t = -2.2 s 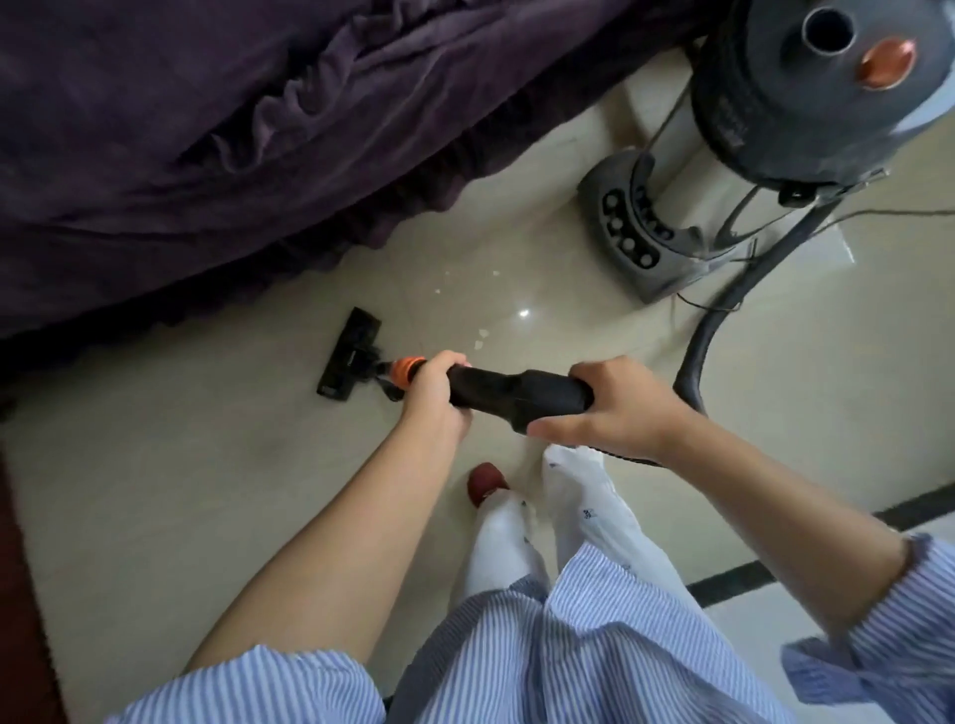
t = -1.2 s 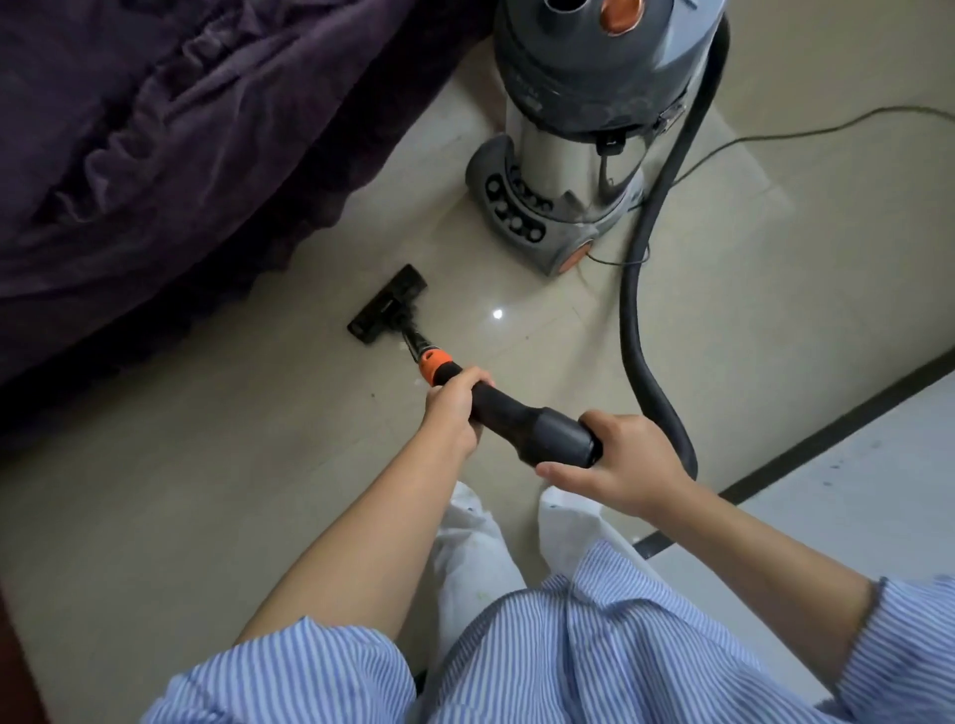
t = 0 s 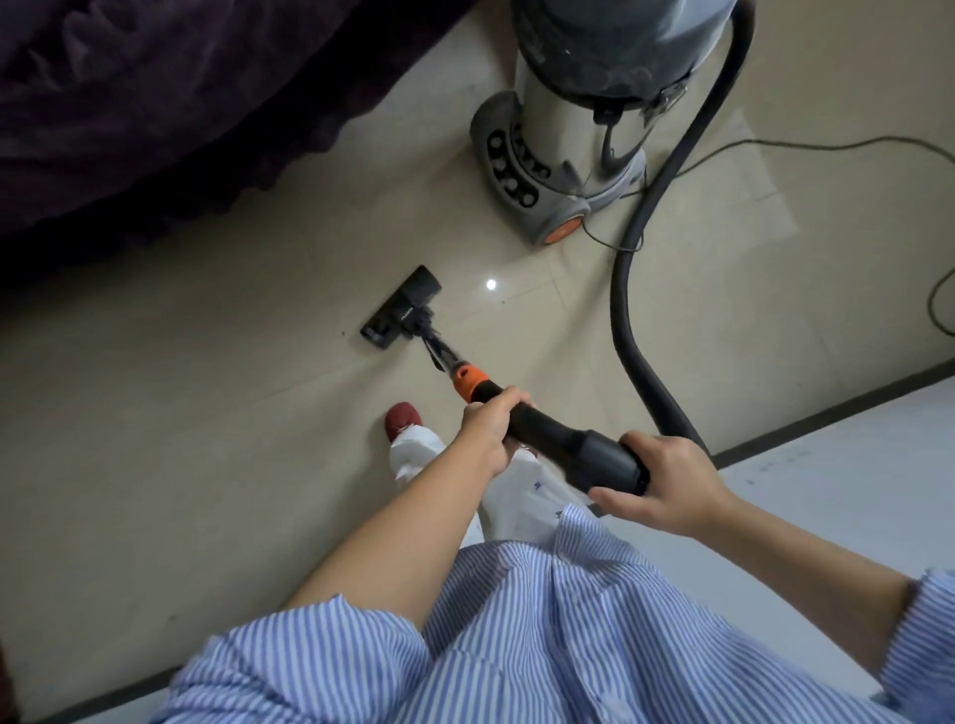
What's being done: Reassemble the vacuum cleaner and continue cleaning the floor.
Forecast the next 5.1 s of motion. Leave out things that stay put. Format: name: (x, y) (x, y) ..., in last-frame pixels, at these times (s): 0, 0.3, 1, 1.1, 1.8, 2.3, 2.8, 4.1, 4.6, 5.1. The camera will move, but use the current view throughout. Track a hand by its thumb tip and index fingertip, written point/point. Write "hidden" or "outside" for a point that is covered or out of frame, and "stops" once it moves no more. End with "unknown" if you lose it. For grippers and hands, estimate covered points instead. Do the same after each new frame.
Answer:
black vacuum hose with wand and floor nozzle: (540, 430) (465, 387) (293, 277) (316, 276) (547, 392) (463, 301) (385, 141) (476, 339) (524, 315) (474, 146)
left hand: (527, 407)/(521, 407) (461, 368)/(455, 365) (303, 257)/(292, 255) (319, 261)/(310, 256) (542, 367)/(531, 365) (462, 275)/(446, 274) (390, 121)/(380, 122) (473, 315)/(463, 318) (515, 298)/(503, 297) (472, 148)/(461, 140)
right hand: (591, 495)/(621, 472) (496, 436)/(514, 404) (298, 320)/(322, 302) (327, 323)/(347, 303) (569, 476)/(591, 441) (469, 351)/(491, 326) (378, 170)/(402, 159) (493, 400)/(515, 372) (554, 365)/(568, 343) (500, 169)/(524, 157)

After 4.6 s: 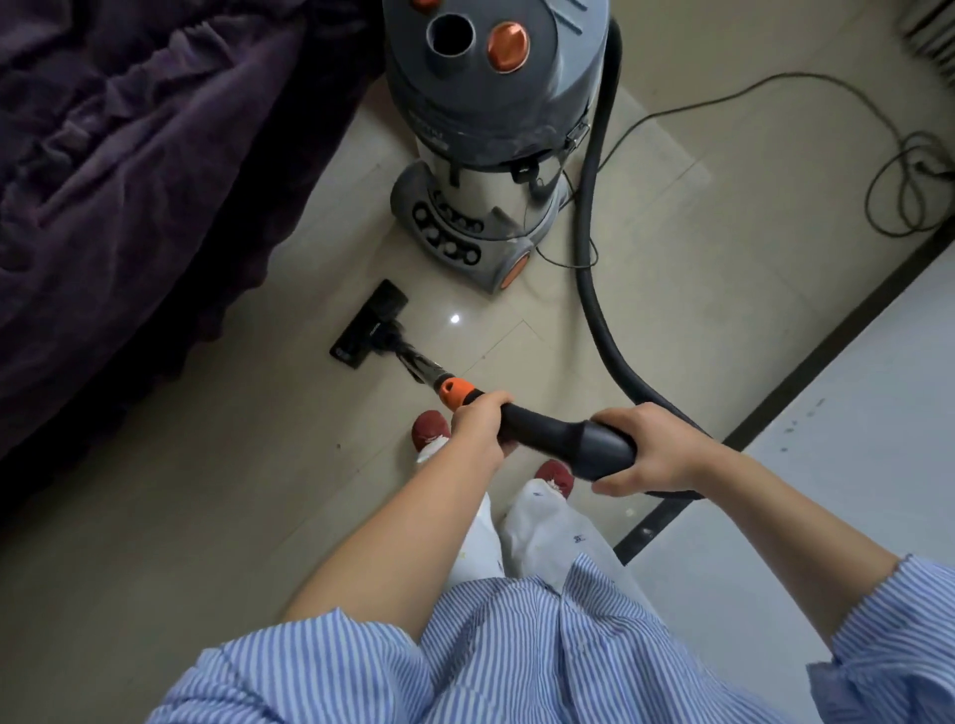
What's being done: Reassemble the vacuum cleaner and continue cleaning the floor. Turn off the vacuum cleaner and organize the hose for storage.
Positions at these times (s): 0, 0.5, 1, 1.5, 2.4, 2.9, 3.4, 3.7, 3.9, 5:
black vacuum hose with wand and floor nozzle: (533, 428) (422, 285) (439, 262) (484, 152) (455, 209) (463, 221) (465, 194) (455, 162) (434, 167) (441, 261)
left hand: (513, 404)/(499, 403) (415, 276)/(403, 276) (428, 259)/(421, 251) (462, 139)/(452, 132) (433, 181)/(425, 212) (436, 188)/(430, 221) (434, 183)/(424, 177) (432, 162)/(433, 160) (417, 165)/(420, 169) (427, 287)/(429, 269)
right hand: (592, 493)/(593, 455) (461, 313)/(480, 290) (497, 291)/(519, 279) (577, 72)/(587, 97) outside outside (474, 122)/(478, 124) (481, 146)/(494, 165) (511, 187)/(505, 166) (580, 319)/(588, 296)

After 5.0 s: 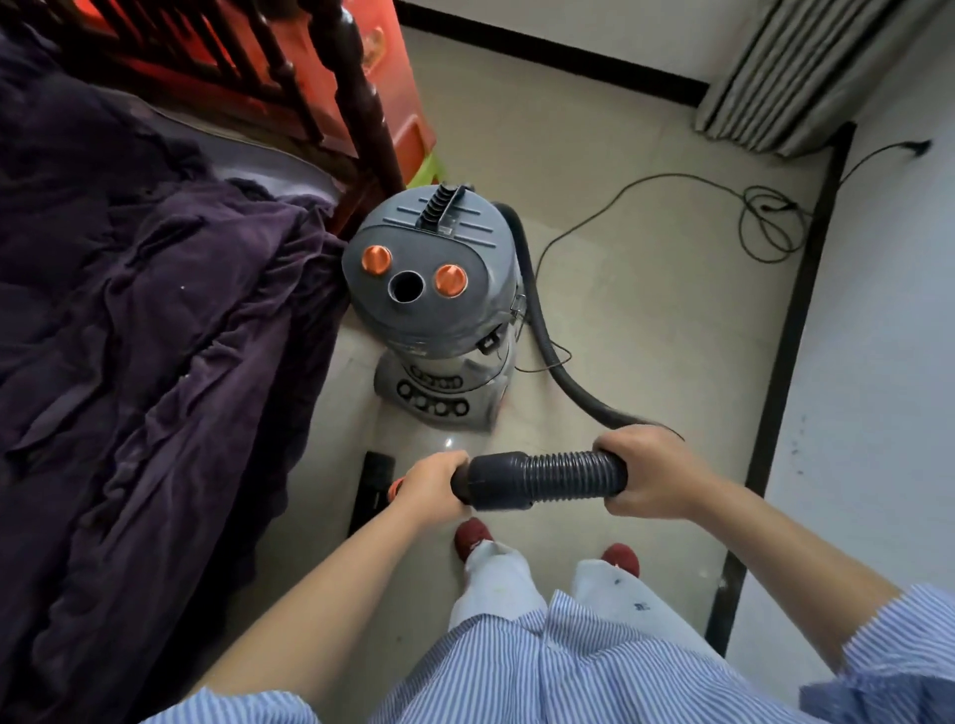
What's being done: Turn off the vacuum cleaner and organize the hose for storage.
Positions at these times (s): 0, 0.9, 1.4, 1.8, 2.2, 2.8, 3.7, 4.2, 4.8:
black vacuum hose with wand and floor nozzle: (480, 482) (928, 396) outside outside outside outside outside outside outside
left hand: (473, 502)/(472, 490) (799, 415)/(811, 386) (884, 280)/(917, 250) outside outside outside outside outside outside
right hand: (605, 493)/(601, 470) outside outside outside outside outside outside outside outside

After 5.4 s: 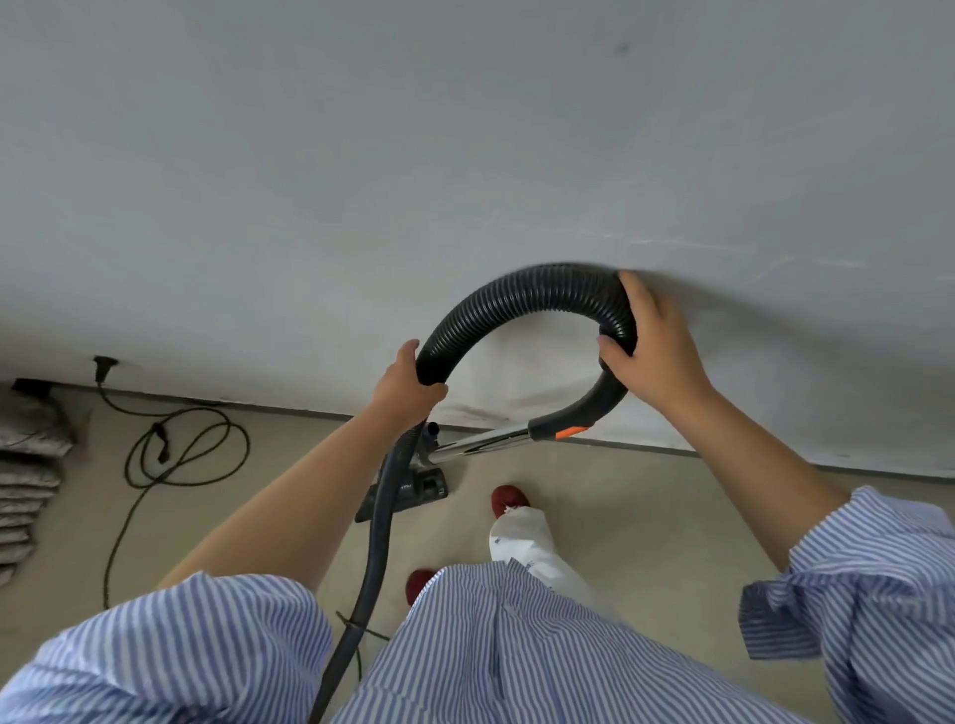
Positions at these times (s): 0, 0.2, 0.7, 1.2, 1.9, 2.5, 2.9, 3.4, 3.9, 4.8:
black vacuum hose with wand and floor nozzle: (600, 397) (597, 395) (628, 416) (620, 418) (374, 451) stops
left hand: (438, 386)/(412, 340) (441, 389)/(425, 350) (465, 378)/(460, 337) (457, 378)/(440, 339) (321, 599)/(310, 577) outside outside outside outside outside
right hand: (602, 332)/(616, 269) (601, 335)/(623, 272) (639, 345)/(673, 298) (614, 353)/(633, 295) (436, 491)/(406, 468) outside outside outside outside outside

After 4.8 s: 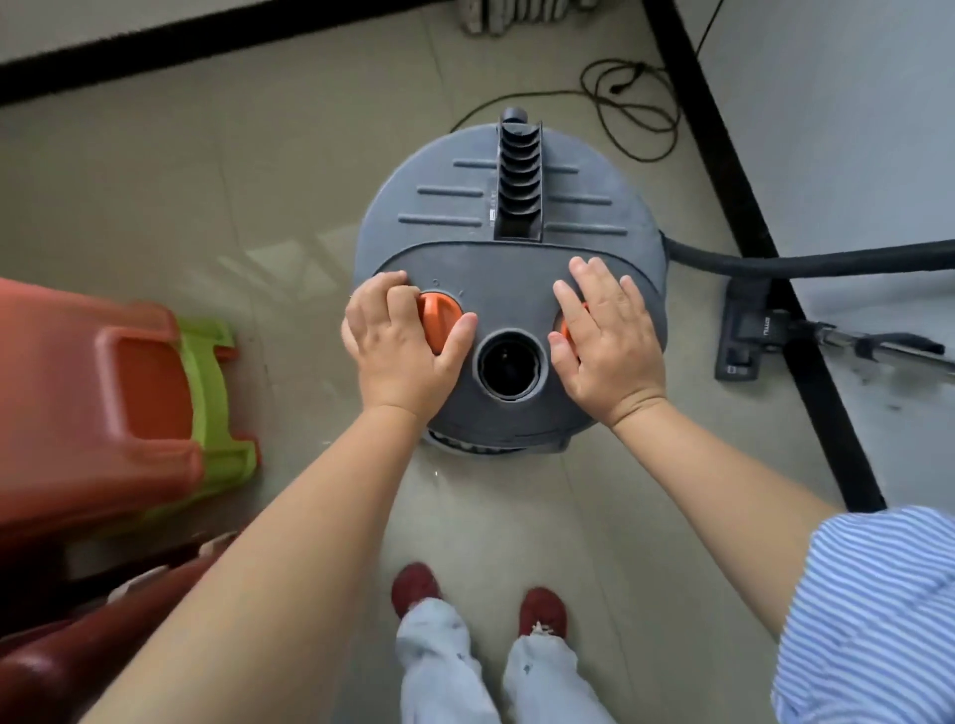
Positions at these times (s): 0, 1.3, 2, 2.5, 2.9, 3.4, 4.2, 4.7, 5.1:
grey vacuum canister with orange knobs: (510, 284) (532, 164) (552, 136) (534, 167) (514, 138) (541, 90) (553, 70) (534, 93) (533, 63)
left hand: (471, 318)/(415, 298) (468, 89)/(438, 66) (503, 47)/outside (471, 104)/(424, 50) (434, 33)/outside outside outside outside outside
right hand: (557, 317)/(564, 275) (534, 134)/(558, 117) (576, 95)/(594, 60) (562, 126)/(615, 93) (496, 80)/(563, 73) (555, 24)/outside outside outside/(651, 12) outside

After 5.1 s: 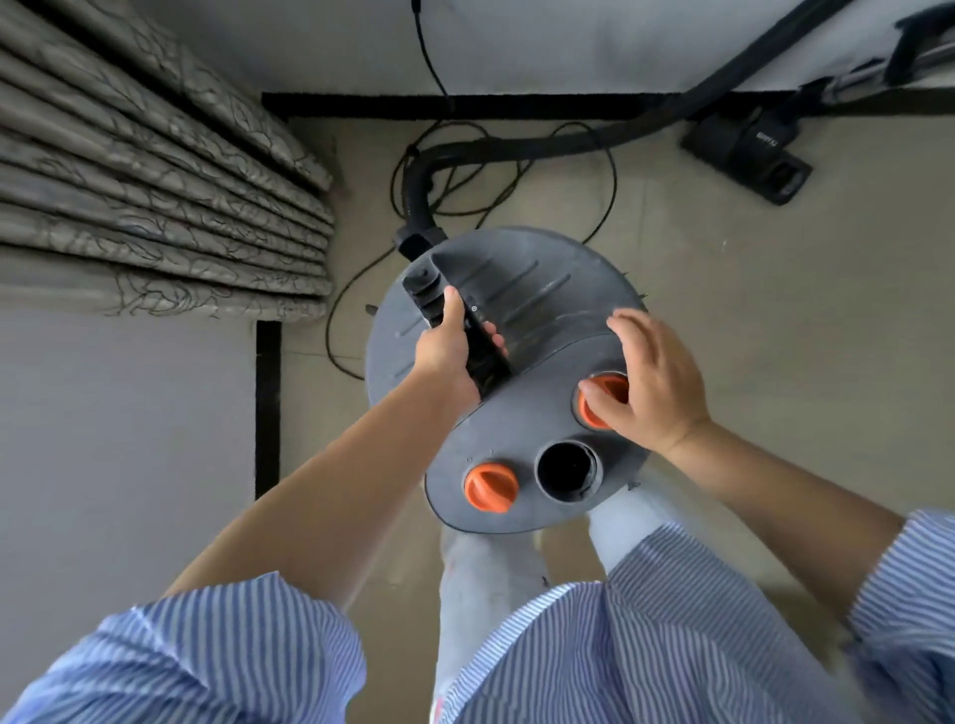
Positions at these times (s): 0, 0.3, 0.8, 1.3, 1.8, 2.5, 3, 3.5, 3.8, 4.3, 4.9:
black vacuum hose with wand and floor nozzle: (768, 45) (768, 45) (768, 45) (768, 45) (768, 45) (768, 45) outside outside outside outside outside
grey vacuum canister with orange knobs: (510, 376) (435, 342) (333, 246) (340, 217) (301, 192) stops
left hand: (459, 289)/(483, 322) (381, 221)/(387, 257) (248, 121)/(246, 154) (243, 142)/(215, 115) (355, 130)/(357, 105) outside unknown
right hand: (583, 370)/(613, 314) (468, 357)/(516, 311) (311, 266)/(342, 247) (340, 178)/(357, 204) (480, 158)/(496, 126) outside unknown

